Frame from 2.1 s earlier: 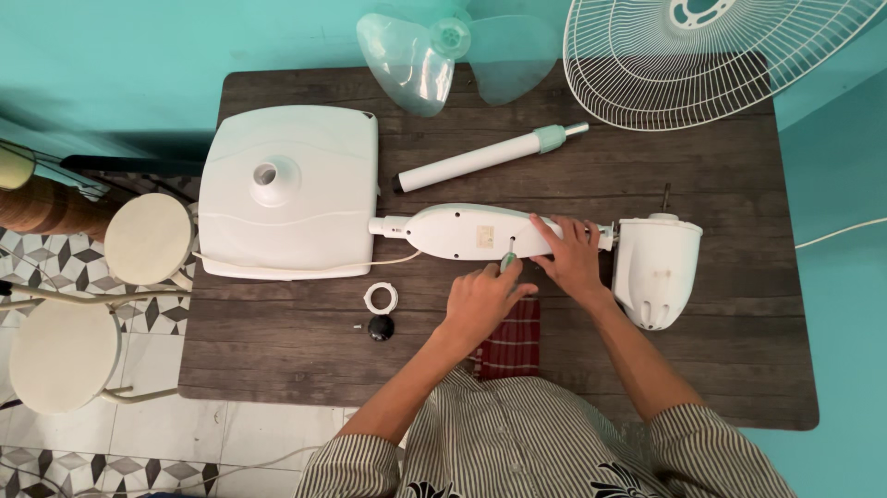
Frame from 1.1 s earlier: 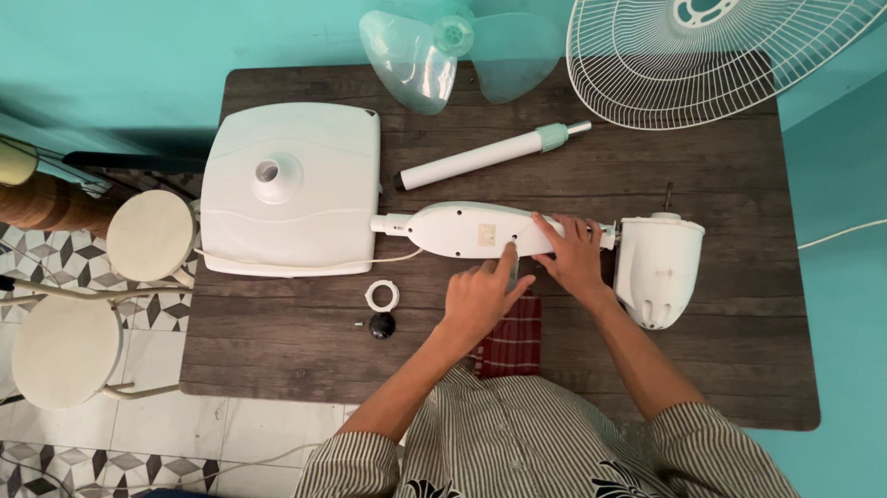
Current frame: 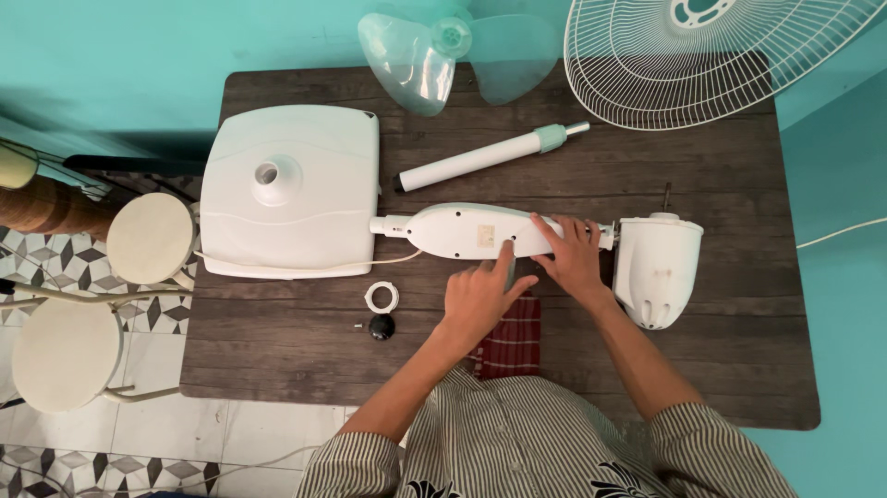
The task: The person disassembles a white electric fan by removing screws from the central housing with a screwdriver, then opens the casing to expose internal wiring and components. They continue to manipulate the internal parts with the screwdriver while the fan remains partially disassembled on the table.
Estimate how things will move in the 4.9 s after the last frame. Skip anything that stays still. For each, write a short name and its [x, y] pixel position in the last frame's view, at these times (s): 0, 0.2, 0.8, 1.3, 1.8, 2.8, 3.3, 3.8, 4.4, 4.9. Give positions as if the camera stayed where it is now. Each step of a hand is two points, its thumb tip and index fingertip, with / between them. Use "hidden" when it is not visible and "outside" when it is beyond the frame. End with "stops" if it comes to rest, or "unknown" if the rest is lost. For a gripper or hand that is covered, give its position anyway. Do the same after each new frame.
green-handled screwdriver: [510, 263] [510, 263] [512, 263] [508, 263] [497, 269] [475, 286] stops
left hand: [533, 281]/[503, 248] [532, 293]/[508, 260] [527, 278]/[498, 285] [529, 274]/[493, 290] [510, 275]/[487, 290] [456, 301]/[451, 286] [449, 308]/[445, 287] [473, 273]/[458, 226] [449, 250]/[461, 203] [457, 266]/[460, 207]

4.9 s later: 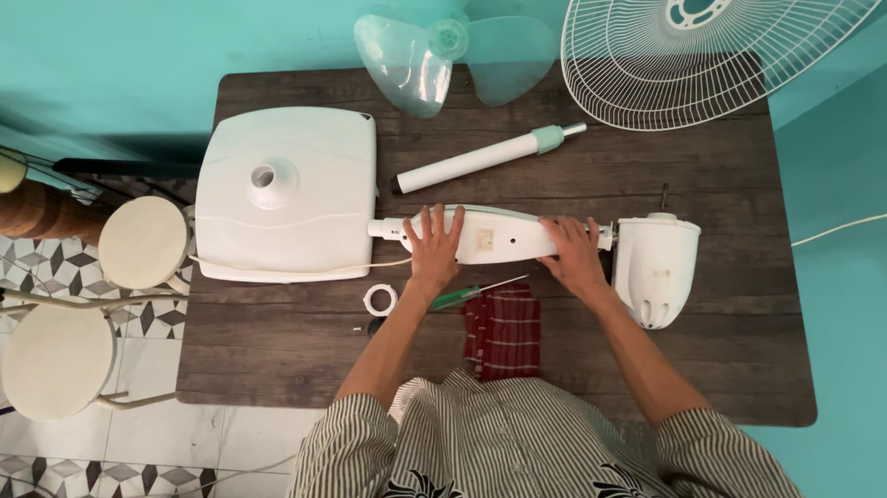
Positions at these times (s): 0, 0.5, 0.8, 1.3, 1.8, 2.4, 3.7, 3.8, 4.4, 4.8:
white fan housing cover: [495, 238] [495, 246] [491, 259] [503, 282] [512, 279] [538, 263] [534, 279] [535, 279] [533, 284] [533, 293]
red plaid cloth: [502, 331] [502, 331] [502, 331] [502, 331] [502, 331] [506, 332] [453, 323] [446, 321] [431, 315] [422, 306]
left hand: [455, 266]/[458, 208] [452, 275]/[456, 215] [454, 296]/[447, 232] [471, 320]/[462, 255] [484, 318]/[469, 251] [491, 326]/[468, 305] [441, 316]/[437, 289] [434, 317]/[431, 290] [440, 317]/[416, 271] [461, 315]/[465, 283]
right hand: [542, 259]/[543, 221] [542, 268]/[553, 219] [541, 279]/[575, 229] [552, 286]/[551, 278] [569, 284]/[564, 271] [598, 279]/[594, 269] [591, 293]/[588, 282] [592, 294]/[590, 283] [591, 297]/[589, 286] [589, 303]/[588, 293]

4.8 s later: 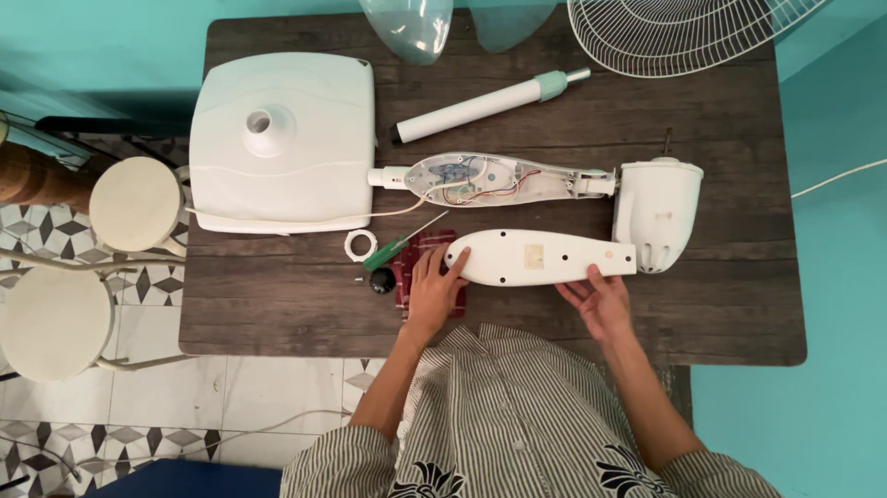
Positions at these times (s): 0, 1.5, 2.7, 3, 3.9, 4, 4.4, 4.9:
white fan housing cover: [536, 257] [541, 281] [544, 278] [544, 277] [548, 268] [548, 267] [544, 267] [539, 268]
left hand: [464, 282]/[467, 249] [470, 264]/[468, 265] [464, 265]/[468, 267] [465, 266]/[466, 262] [499, 283]/[468, 253] [506, 285]/[471, 253] [510, 286]/[486, 265] [506, 284]/[484, 268]
right hand: [592, 267]/[591, 257] [618, 281]/[619, 268] [625, 281]/[619, 275] [625, 281]/[620, 276] [634, 288]/[629, 276] [635, 287]/[630, 275] [630, 286]/[624, 275] [621, 287]/[618, 276]

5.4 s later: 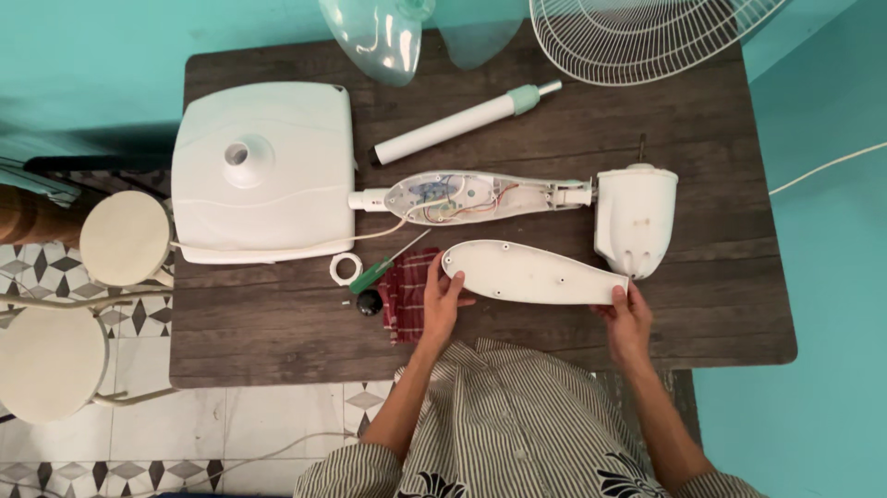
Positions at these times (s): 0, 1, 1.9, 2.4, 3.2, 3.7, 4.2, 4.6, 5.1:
white fan housing cover: [532, 274] [518, 180] [504, 137] [497, 142] [490, 133] [482, 135] stops
left hand: [460, 275]/[445, 253] [437, 189]/[421, 184] [438, 135]/[424, 137] [433, 143]/[422, 145] [433, 150]/[421, 131] [453, 190]/[451, 184] [461, 285]/[457, 283] [463, 304]/[458, 291] [466, 311]/[466, 302]
right hand: [619, 287]/[614, 274] [600, 167]/[621, 192] [566, 123]/[577, 128] [564, 125]/[571, 131] [562, 136]/[568, 118] [562, 168]/[560, 155] [544, 273]/[544, 264] [522, 303]/[521, 291] [531, 294]/[531, 285]

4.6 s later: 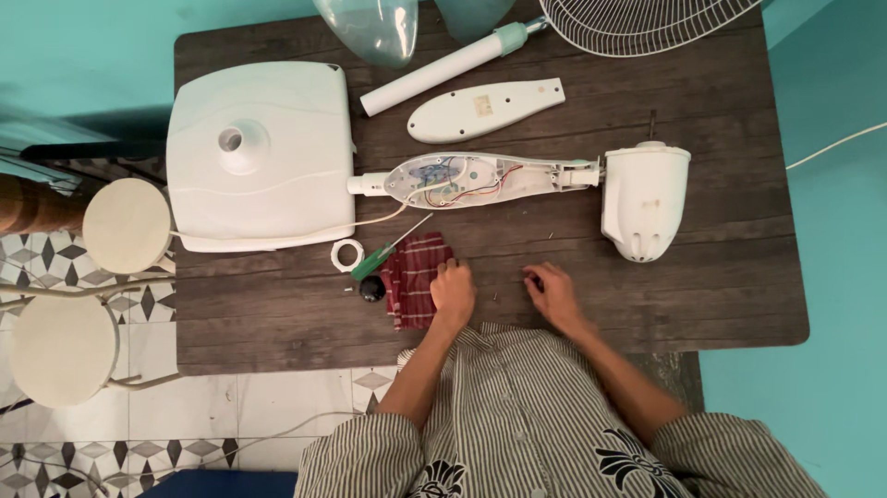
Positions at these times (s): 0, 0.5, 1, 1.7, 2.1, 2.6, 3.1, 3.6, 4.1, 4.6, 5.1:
small metal screw: [550, 237] [550, 237] [550, 237] [550, 237] [550, 237] [550, 237] [550, 237] [550, 237] [546, 233] [510, 255] [466, 282]
left hand: [467, 284]/[462, 271] [471, 290]/[471, 282] [487, 258]/[477, 233] [506, 237]/[482, 212] [506, 233]/[483, 209] [499, 233]/[481, 209] [498, 268]/[493, 248] [489, 284]/[490, 256] [479, 268]/[477, 251] [483, 269]/[481, 253] [458, 290]/[456, 280]
right hand: [526, 280]/[525, 269] [535, 271]/[536, 262] [536, 269]/[537, 260] [540, 270]/[539, 260] [541, 271]/[539, 261] [541, 270]/[540, 261] [542, 270]/[541, 261] [551, 254]/[553, 246] [545, 239]/[548, 230] [513, 255]/[519, 251] [472, 286]/[473, 279]

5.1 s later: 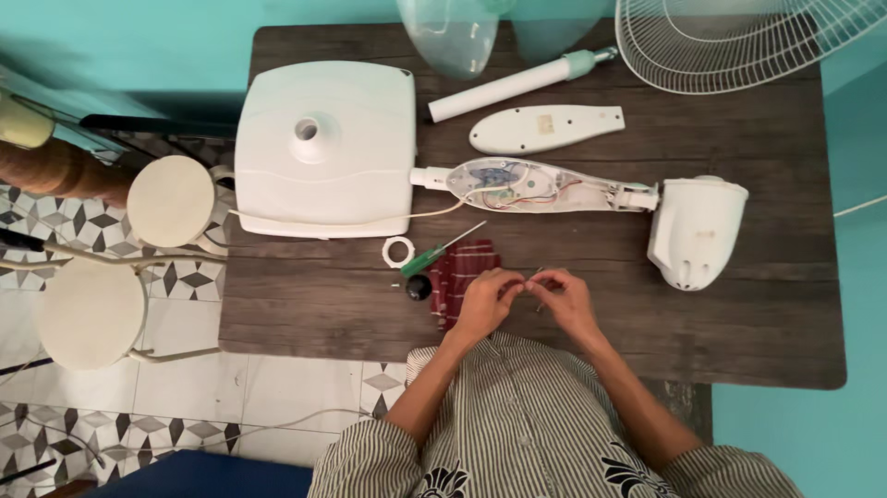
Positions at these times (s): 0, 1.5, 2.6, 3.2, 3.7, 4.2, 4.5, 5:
small metal screw: [525, 284] [393, 284] [399, 279] stops
small metal screw: [538, 308] [538, 308] [538, 308] [544, 301] [540, 289] [471, 272] [440, 280] [398, 291]
left hand: [520, 289]/[520, 279] [389, 284]/[389, 277] [533, 298]/[535, 291] [535, 308]/[541, 304] [535, 293]/[539, 287] [472, 275]/[472, 270] [425, 281]/[423, 278] [396, 292]/[395, 289]
right hand: [531, 288]/[531, 281] [525, 291]/[525, 285] [567, 303]/[572, 293] [571, 306]/[575, 296] [568, 307]/[572, 296] [559, 302]/[565, 287] stops

